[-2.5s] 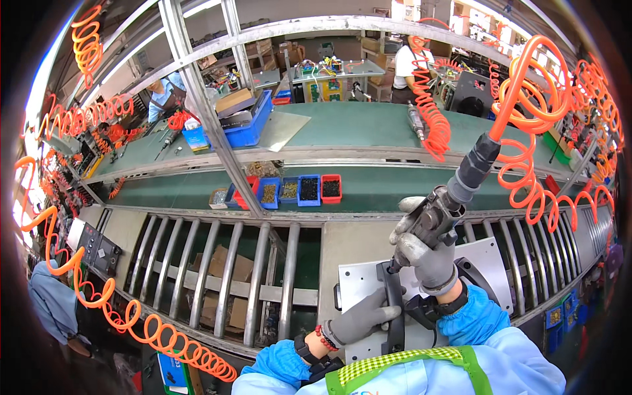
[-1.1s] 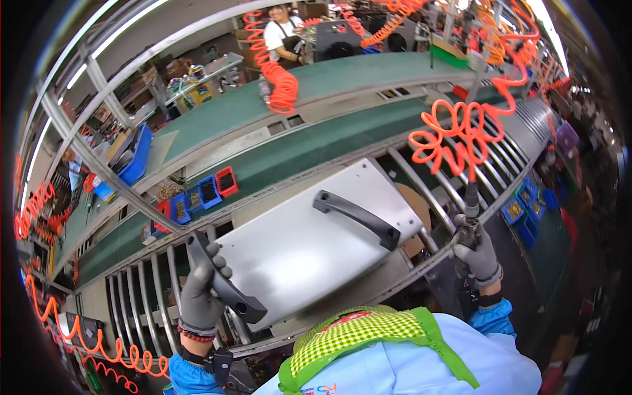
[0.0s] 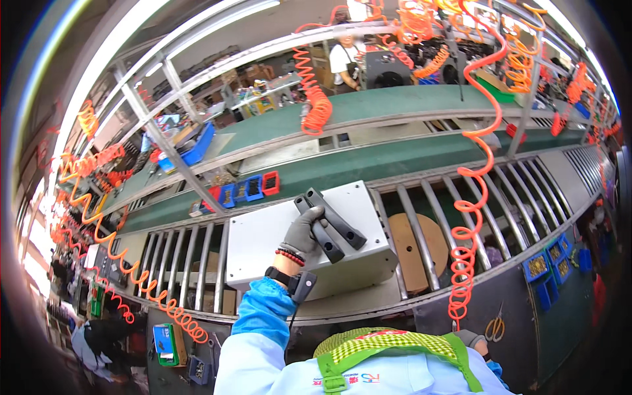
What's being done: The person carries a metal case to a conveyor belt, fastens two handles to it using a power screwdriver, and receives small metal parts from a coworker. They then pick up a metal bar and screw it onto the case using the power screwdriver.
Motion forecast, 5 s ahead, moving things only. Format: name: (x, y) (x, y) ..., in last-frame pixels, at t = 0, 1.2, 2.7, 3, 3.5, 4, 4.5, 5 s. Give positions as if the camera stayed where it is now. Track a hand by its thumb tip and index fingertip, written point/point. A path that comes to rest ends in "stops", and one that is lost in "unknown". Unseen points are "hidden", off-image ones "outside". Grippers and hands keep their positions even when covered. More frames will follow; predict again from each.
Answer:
black plastic handle: (318, 231) outside outside outside outside hidden hidden hidden
black plastic handle: (336, 219) (213, 390) outside outside outside hidden hidden hidden
left hand: (319, 206)/(323, 210) (204, 393)/(206, 394) outside outside outside unknown
right hand: (439, 349)/(443, 344) (290, 370)/(290, 358) outside outside outside unknown

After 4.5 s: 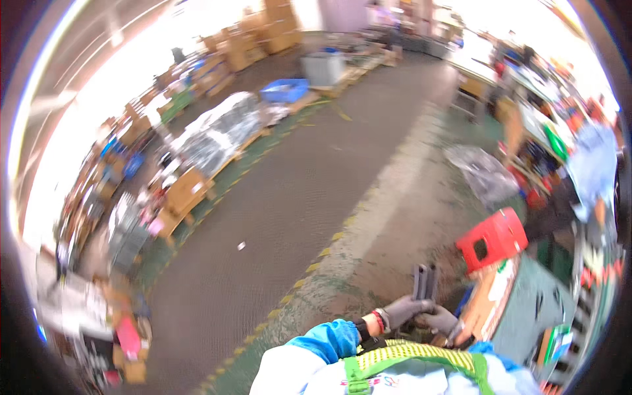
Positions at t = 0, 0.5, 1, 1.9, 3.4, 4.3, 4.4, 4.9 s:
black plastic handle: (419, 288) (429, 244) (478, 190) hidden hidden hidden hidden hidden
black plastic handle: (431, 288) (437, 248) (483, 194) hidden hidden hidden hidden hidden
left hand: (431, 304)/(435, 309) (438, 246)/(438, 249) (485, 190)/(483, 192) (499, 176)/(498, 176) (435, 327)/(432, 337) (460, 364)/(472, 373) (456, 364)/(469, 370) (455, 388)/(462, 383)
right hand: (415, 321)/(412, 317) (470, 303)/(472, 307) (499, 263)/(498, 270) (485, 250)/(481, 261) (345, 303)/(340, 306) outside outside unknown

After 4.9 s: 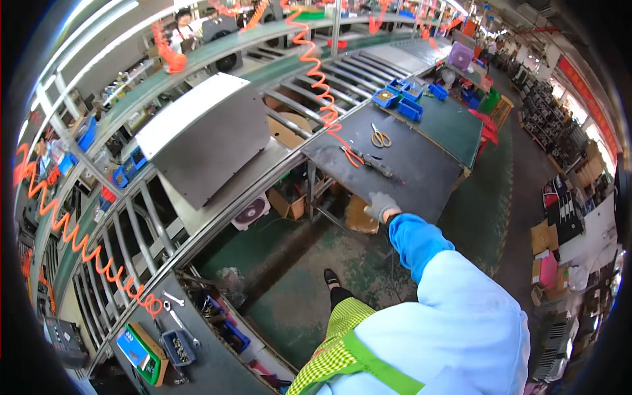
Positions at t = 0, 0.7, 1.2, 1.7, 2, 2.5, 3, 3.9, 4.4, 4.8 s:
black pneumatic screwdriver: (376, 165) (368, 166) (337, 125) (156, 70) (136, 91) (134, 93) (127, 100) (132, 102) (127, 91) (124, 76)
left hand: (281, 387)/(269, 382) (287, 298)/(276, 297) (204, 224)/(196, 221) (166, 159)/(148, 146) (165, 161)/(152, 148) (166, 160)/(154, 150) (165, 160)/(157, 155) (161, 162)/(157, 157) (158, 156)/(154, 154) (125, 143)/(127, 141)
right hand: (367, 210)/(372, 196) (375, 175)/(375, 163) (338, 146)/(320, 134) (144, 86)/(143, 75) (125, 104)/(125, 94) (124, 108)/(120, 100) (121, 115)/(118, 112) (128, 120)/(123, 114) (120, 106)/(119, 101) (116, 89)/(119, 89)

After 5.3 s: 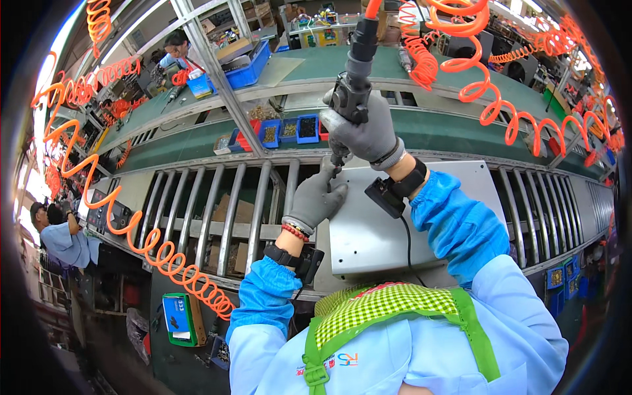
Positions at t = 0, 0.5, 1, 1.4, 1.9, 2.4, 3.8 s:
black pneumatic screwdriver: (351, 99) (355, 99) (331, 90) (335, 98) (519, 100) (522, 114) (504, 133)
left hand: (343, 188)/(333, 168) (344, 188)/(338, 176) (342, 185)/(335, 171) (335, 178)/(332, 173) (389, 132)/(394, 141) (481, 180)/(473, 163) (473, 163)/(474, 158)
right hand: (324, 116)/(331, 110) (327, 114)/(323, 102) (307, 110)/(313, 103) (315, 113)/(321, 104) (504, 117)/(502, 105) (511, 119)/(513, 116) (500, 112)/(497, 107)

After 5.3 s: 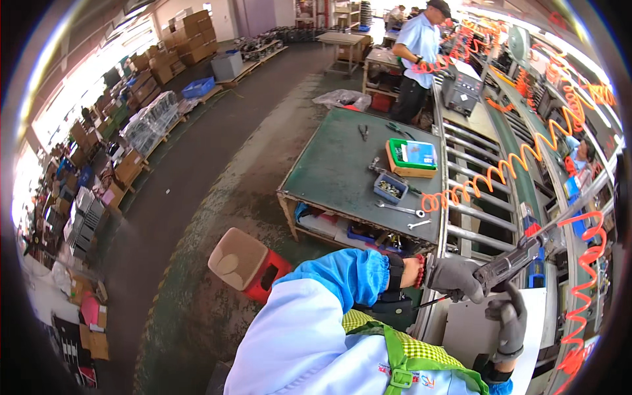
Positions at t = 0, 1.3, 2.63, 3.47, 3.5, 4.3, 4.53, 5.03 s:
black pneumatic screwdriver: (506, 265) (507, 299) outside hidden hidden hidden hidden hidden
left hand: (479, 304)/(481, 295) (483, 285)/(489, 278) (496, 361)/(505, 345) outside outside outside stops
right hand: (505, 304)/(505, 285) (532, 306)/(528, 290) outside/(541, 391) unknown

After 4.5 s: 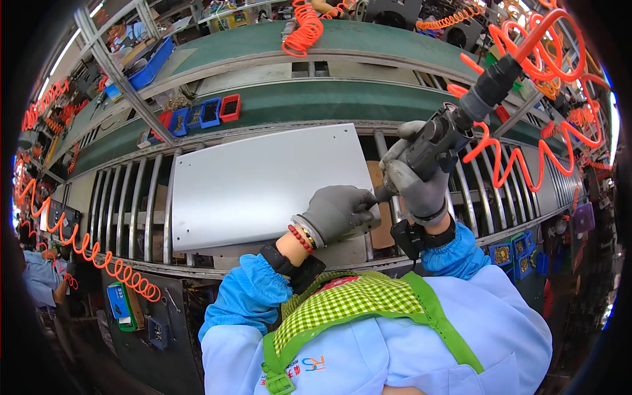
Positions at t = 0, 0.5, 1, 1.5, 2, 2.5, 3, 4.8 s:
black pneumatic screwdriver: (434, 143) (458, 148) (447, 169) (436, 275) hidden hidden hidden hidden
red stool with tan seat: hidden hidden hidden (239, 386) (239, 386) outside outside hidden
right-angle pneumatic wrench: (147, 330) (147, 330) (147, 330) (147, 330) (147, 330) (147, 330) (147, 330) (120, 341)
left hand: (370, 215)/(371, 203) (373, 214)/(364, 207) (196, 296)/(202, 296) (154, 337)/(153, 334) outside outside (275, 390)/outside (223, 381)/(225, 378)
right hand: (393, 167)/(402, 127) (425, 162)/(433, 111) (444, 171)/(429, 158) (411, 221)/(409, 230) (337, 236)/(337, 242) (323, 226)/(322, 229) (320, 260)/(325, 251) (120, 318)/(116, 317)

